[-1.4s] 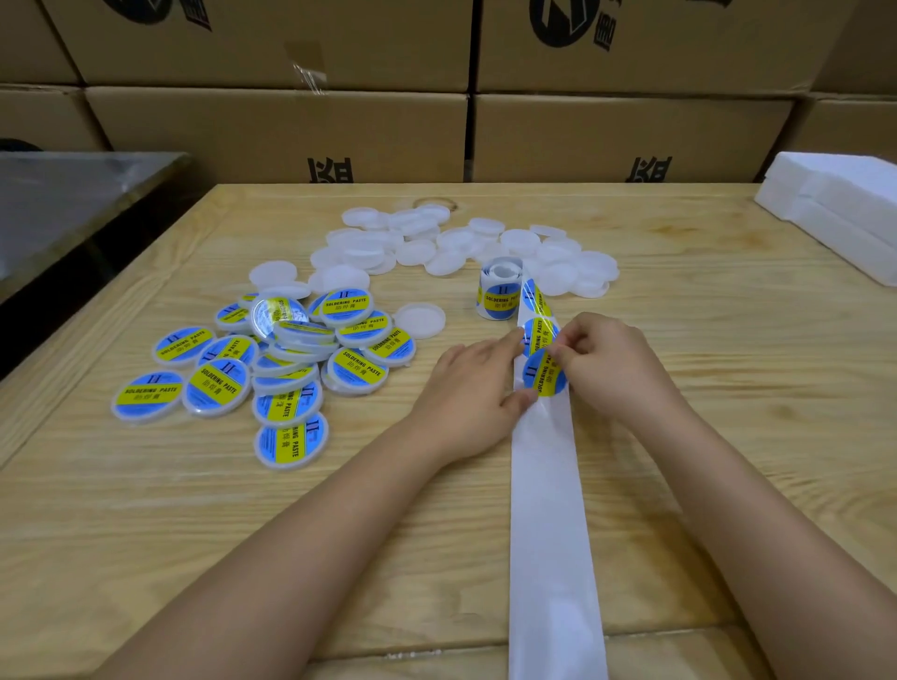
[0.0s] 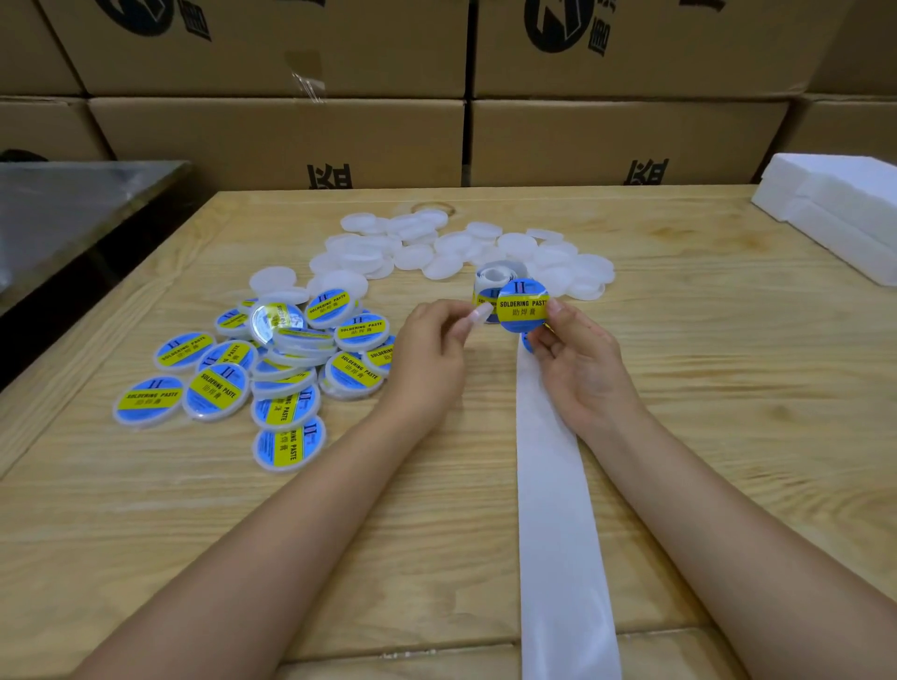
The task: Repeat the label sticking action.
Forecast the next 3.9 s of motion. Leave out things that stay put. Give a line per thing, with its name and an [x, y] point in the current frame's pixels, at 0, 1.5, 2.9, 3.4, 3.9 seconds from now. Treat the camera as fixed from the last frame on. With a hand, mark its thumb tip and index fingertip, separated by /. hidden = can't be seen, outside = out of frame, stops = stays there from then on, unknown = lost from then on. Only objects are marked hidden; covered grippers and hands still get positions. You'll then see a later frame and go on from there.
white plastic disc: [472, 318] [493, 348] [487, 351] [489, 343] [495, 343]
round blue and yellow label: [523, 304] [491, 344] [487, 349] [489, 342] [494, 342]
left hand: [465, 313]/[479, 309] [466, 320]/[478, 325] [461, 328]/[475, 333] [460, 324]/[478, 326] [464, 325]/[481, 325]
right hand: [545, 304]/[533, 305] [508, 328]/[509, 337] [504, 342]/[505, 344] [505, 326]/[530, 276] [464, 349]/[506, 333]

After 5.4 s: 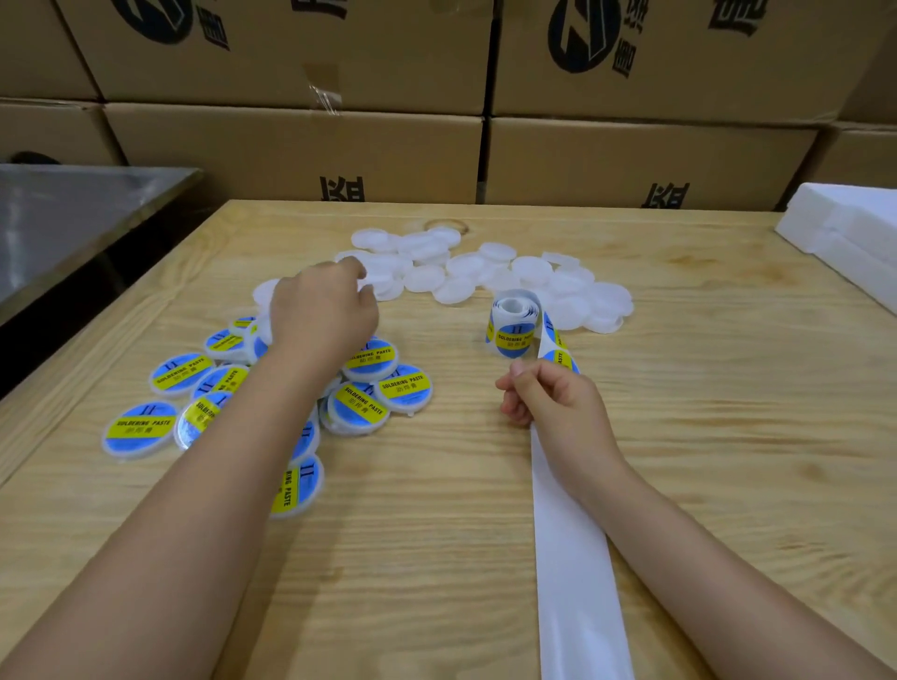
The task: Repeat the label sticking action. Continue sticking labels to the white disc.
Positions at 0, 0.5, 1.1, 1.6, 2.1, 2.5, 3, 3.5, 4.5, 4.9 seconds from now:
roll of blue and yellow labels with backing strip: [514, 324] [514, 324] [514, 324] [514, 324] [526, 330] [554, 331] [555, 328] [540, 326] stops
white plastic disc: hidden hidden [445, 329] [463, 374] [463, 374] [463, 374] [463, 374] [463, 374] [463, 374] [471, 367]
round blue and yellow label: hidden hidden hidden hidden [582, 443] [582, 443] [582, 443] [575, 448] [523, 356] [532, 369]
left hand: [359, 278]/[352, 264] [461, 302]/[456, 267] [487, 364]/[473, 342] [550, 446]/[555, 432] [576, 513]/[587, 515] [597, 525]/[582, 523] [581, 478]/[561, 474] [554, 437]/[563, 382] [567, 453]/[570, 419] [458, 387]/[456, 362]
right hand: [514, 365]/[499, 392] [508, 368]/[497, 396] [529, 359]/[512, 379] [573, 365]/[555, 360] [536, 344]/[520, 339] [550, 322]/[530, 302] [564, 418]/[570, 404] [559, 425]/[577, 410] [544, 338]/[539, 343] [549, 352]/[544, 357]

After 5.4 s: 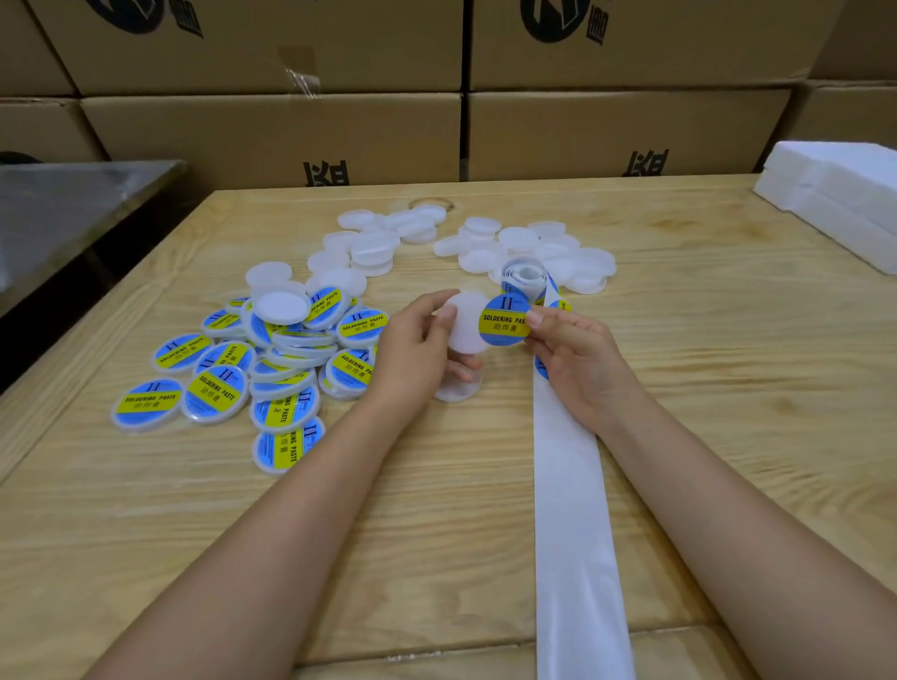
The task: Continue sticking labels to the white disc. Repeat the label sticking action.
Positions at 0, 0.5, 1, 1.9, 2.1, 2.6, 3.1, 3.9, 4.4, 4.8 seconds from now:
white plastic disc: [468, 322] [486, 339] [490, 338] [492, 340] [490, 340] [485, 335] [506, 339] [488, 338] [440, 312] [379, 321]
round blue and yellow label: [506, 321] [499, 331] [492, 338] [492, 340] [490, 341] [485, 334] [506, 339] [488, 338] [440, 312] [377, 320]
left hand: [446, 307]/[461, 289] [464, 314]/[481, 318] [467, 313]/[487, 313] [470, 318]/[485, 319] [468, 319]/[478, 320] [461, 315]/[475, 321] [482, 320]/[494, 320] [477, 327]/[481, 305] [411, 287]/[432, 269] [293, 316]/[292, 264]
right hand: [528, 318]/[509, 316] [519, 327]/[502, 322] [510, 333]/[503, 328] [508, 334]/[504, 335] [505, 334]/[509, 338] [502, 329]/[502, 326] [520, 312]/[524, 317] [499, 330]/[503, 314] [540, 306]/[542, 284] [569, 303]/[553, 302]

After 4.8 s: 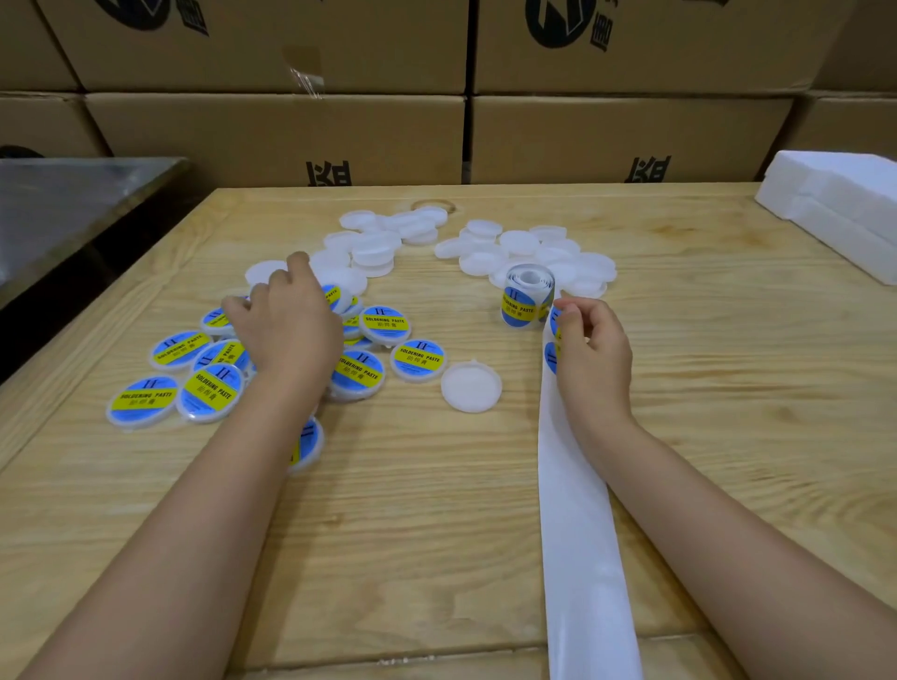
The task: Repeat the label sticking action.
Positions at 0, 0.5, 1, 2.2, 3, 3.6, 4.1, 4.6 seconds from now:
white plastic disc: [378, 322] [305, 332] stops
round blue and yellow label: [378, 321] [305, 329] stops
white plastic disc: [471, 386] [471, 386] [471, 386] [471, 386] [471, 386] [482, 338] [480, 341] [489, 346]
round blue and yellow label: hidden [549, 362] [541, 366] [532, 379] [523, 313] [532, 306] [519, 321] [498, 339]
left hand: [293, 315]/[293, 264] [527, 367]/[538, 359] [528, 392]/[523, 350] [521, 408]/[525, 347] [492, 374]/[500, 341] [480, 354]/[486, 328] [465, 330]/[493, 336] [473, 330]/[502, 341]
right hand: [569, 308]/[553, 306] [571, 346]/[547, 320] [542, 357]/[542, 345] [542, 356]/[548, 360] [542, 320]/[544, 322] [553, 314]/[549, 313] [539, 319]/[532, 317] [518, 334]/[506, 329]

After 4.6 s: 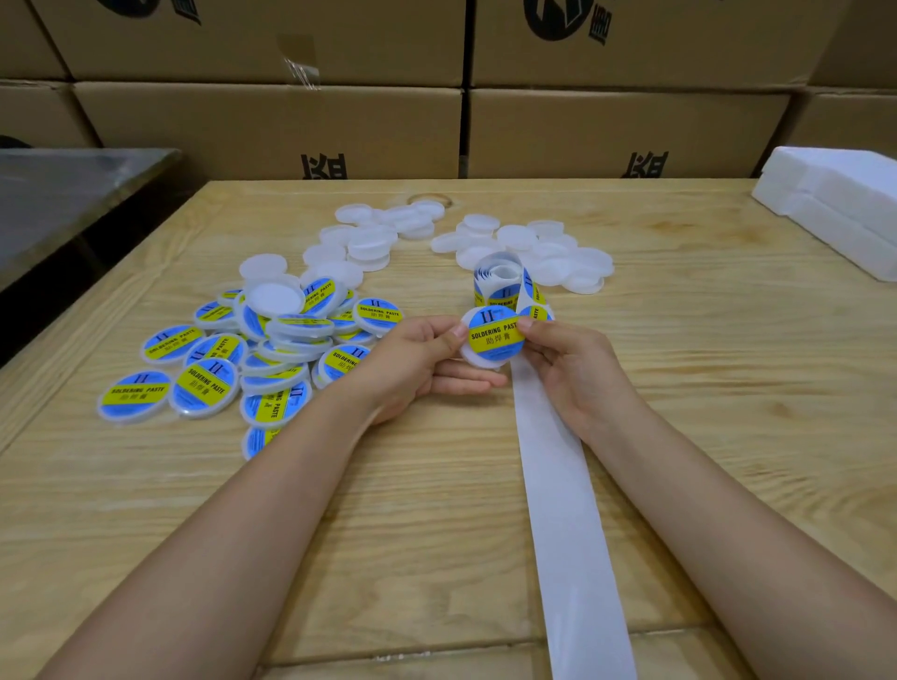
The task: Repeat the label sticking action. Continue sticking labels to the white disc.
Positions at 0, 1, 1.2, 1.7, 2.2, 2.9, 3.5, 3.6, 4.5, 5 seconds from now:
white plastic disc: [486, 339] [487, 338] [483, 340] [491, 333] [502, 328] [422, 292] hidden hidden hidden [302, 327]
round blue and yellow label: [495, 334] [487, 336] [483, 340] [491, 333] [502, 327] [422, 291] hidden hidden hidden [302, 324]
small stack of white plastic discs: hidden hidden hidden hidden hidden hidden hidden hidden [403, 252] [471, 336]
left hand: [470, 325]/[499, 335] [474, 325]/[503, 334] [473, 325]/[501, 337] [477, 325]/[507, 331] [481, 319]/[496, 339] [396, 270]/[401, 281] [359, 255]/[345, 221] [371, 267]/[359, 224] [417, 261]/[418, 242] [478, 343]/[491, 315]
right hand: [515, 328]/[503, 324] [505, 329]/[502, 335] [503, 331]/[506, 335] [510, 321]/[517, 292] [479, 325]/[515, 325] [525, 309]/[513, 300] [507, 323]/[496, 316] [505, 325]/[493, 318] [504, 324]/[493, 321] [528, 314]/[508, 315]

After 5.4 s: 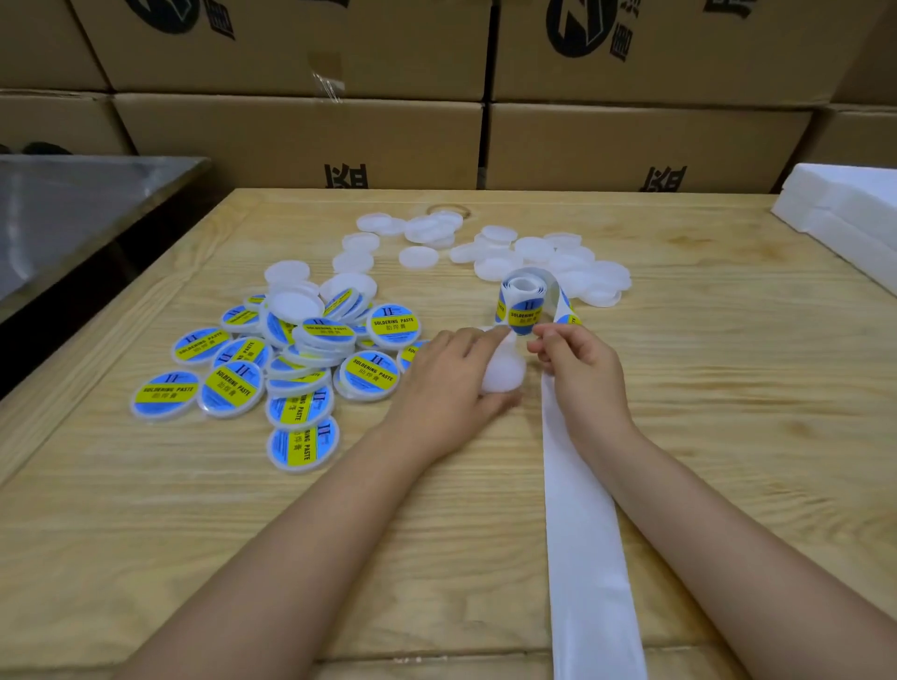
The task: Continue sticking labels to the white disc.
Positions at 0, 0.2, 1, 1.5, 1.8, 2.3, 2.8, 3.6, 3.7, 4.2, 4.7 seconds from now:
small stack of white plastic discs: [500, 370] [497, 373] [495, 373] [495, 373] [469, 367] [462, 366] stops
round blue and yellow label: hidden hidden hidden [566, 390] [566, 390] [564, 394] [564, 394] [566, 397] [566, 398] [576, 396] [547, 313]
left hand: [520, 389]/[505, 321] [524, 404]/[487, 304] [569, 462]/[577, 457] [559, 448]/[581, 450] [562, 438]/[562, 377] [562, 432]/[551, 357] [567, 424]/[555, 348] [565, 426]/[551, 354] [565, 430]/[551, 356] [565, 436]/[548, 366] [542, 408]/[542, 386]
right hand: [546, 330]/[531, 327] [540, 338]/[527, 335] [551, 329]/[536, 324] [552, 323]/[542, 286] [582, 342]/[572, 328] [550, 381]/[558, 366] [554, 381]/[558, 367] [558, 379]/[564, 370] [560, 380]/[563, 372] [580, 386]/[591, 392] [564, 319]/[559, 323]

